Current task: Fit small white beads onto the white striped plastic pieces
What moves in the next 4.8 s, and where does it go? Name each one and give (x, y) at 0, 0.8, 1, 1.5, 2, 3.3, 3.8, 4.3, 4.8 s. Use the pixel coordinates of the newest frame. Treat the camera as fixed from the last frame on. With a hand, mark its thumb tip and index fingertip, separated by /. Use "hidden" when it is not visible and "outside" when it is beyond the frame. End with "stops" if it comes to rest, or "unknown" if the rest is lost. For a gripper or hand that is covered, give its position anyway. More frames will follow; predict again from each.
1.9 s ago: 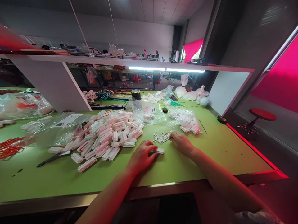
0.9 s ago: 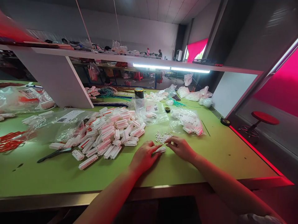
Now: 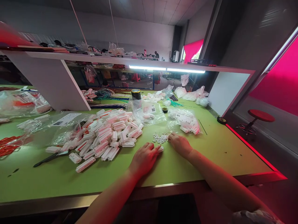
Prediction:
right hand: (170, 139)/(169, 142) (163, 144)/(163, 146) (161, 145)/(162, 148) (163, 145)/(161, 149) (164, 146)/(162, 148) (170, 139)/(170, 141) (172, 138)/(171, 140) (171, 138)/(170, 140) (161, 145)/(161, 149)

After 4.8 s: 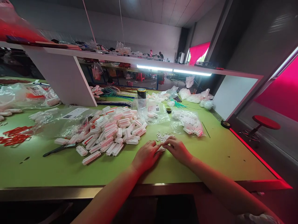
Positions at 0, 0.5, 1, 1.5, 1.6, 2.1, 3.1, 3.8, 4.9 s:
right hand: (164, 144)/(164, 148) (166, 148)/(164, 152) (174, 137)/(171, 138) (171, 141)/(170, 143) (168, 142)/(168, 144) (166, 144)/(165, 147) (173, 137)/(172, 138) (170, 140)/(168, 141) (166, 147)/(162, 149)

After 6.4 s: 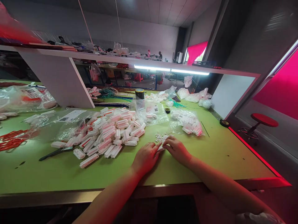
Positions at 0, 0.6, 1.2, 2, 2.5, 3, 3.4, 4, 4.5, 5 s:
white striped plastic piece: hidden hidden hidden hidden hidden (179, 136) (164, 149) (160, 149) (159, 153) (160, 152)
left hand: (159, 151)/(161, 143) (161, 150)/(161, 143) (158, 153)/(162, 148) (155, 152)/(163, 147) (153, 149)/(158, 143) (111, 114)/(112, 112) (130, 117)/(129, 112) (154, 151)/(158, 145) (160, 155)/(160, 154) (159, 156)/(160, 151)
right hand: (164, 145)/(163, 148) (165, 147)/(163, 150) (168, 141)/(165, 143) (183, 129)/(181, 131) (184, 131)/(183, 128) (183, 137)/(181, 137) (169, 150)/(167, 149) (166, 150)/(166, 153) (169, 140)/(169, 142) (168, 140)/(167, 143)

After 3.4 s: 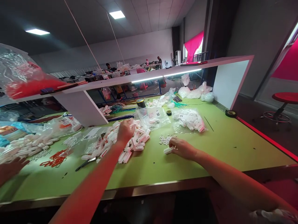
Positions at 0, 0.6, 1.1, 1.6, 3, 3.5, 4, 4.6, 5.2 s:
white striped plastic piece: (169, 150) (163, 150) (164, 154) stops
left hand: (135, 126)/(134, 121) (159, 152)/(161, 146) (164, 155)/(165, 154) (164, 156)/(165, 152) (165, 156)/(166, 154) (165, 156)/(168, 148) (164, 155)/(170, 150) (164, 155)/(166, 153) (164, 156)/(166, 154)
right hand: (174, 150)/(171, 149) (169, 150)/(169, 153) (172, 141)/(173, 142) (172, 141)/(172, 143) (171, 153)/(169, 155) (178, 135)/(177, 136) (181, 135)/(179, 137) (168, 147)/(167, 147) (168, 149)/(168, 151)

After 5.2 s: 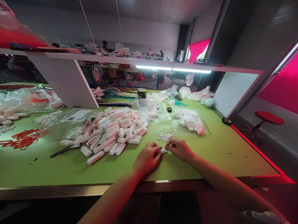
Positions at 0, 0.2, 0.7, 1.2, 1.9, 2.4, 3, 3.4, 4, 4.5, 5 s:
right hand: (166, 147)/(166, 148) (166, 145)/(166, 149) (168, 149)/(164, 152) (179, 134)/(178, 135) (171, 139)/(169, 142) (169, 149)/(164, 150) (176, 135)/(173, 136) (177, 136)/(176, 137) (177, 137)/(176, 138) (167, 145)/(166, 148) (165, 148)/(165, 150)

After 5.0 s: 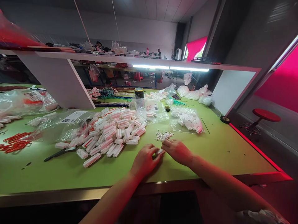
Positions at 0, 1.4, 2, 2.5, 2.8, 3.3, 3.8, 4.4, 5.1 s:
left hand: (162, 152)/(160, 153) (161, 153)/(160, 153) (160, 153)/(163, 150) (160, 153)/(162, 147) (160, 153)/(160, 152) (160, 153)/(160, 153) (162, 153)/(166, 149) (161, 153)/(164, 150) (159, 154)/(160, 151)
right hand: (164, 148)/(164, 150) (163, 148)/(162, 150) (175, 134)/(174, 135) (170, 136)/(169, 139) (164, 146)/(163, 149) (164, 152)/(164, 153) (173, 132)/(172, 134) (170, 136)/(168, 136) (162, 146)/(160, 150)

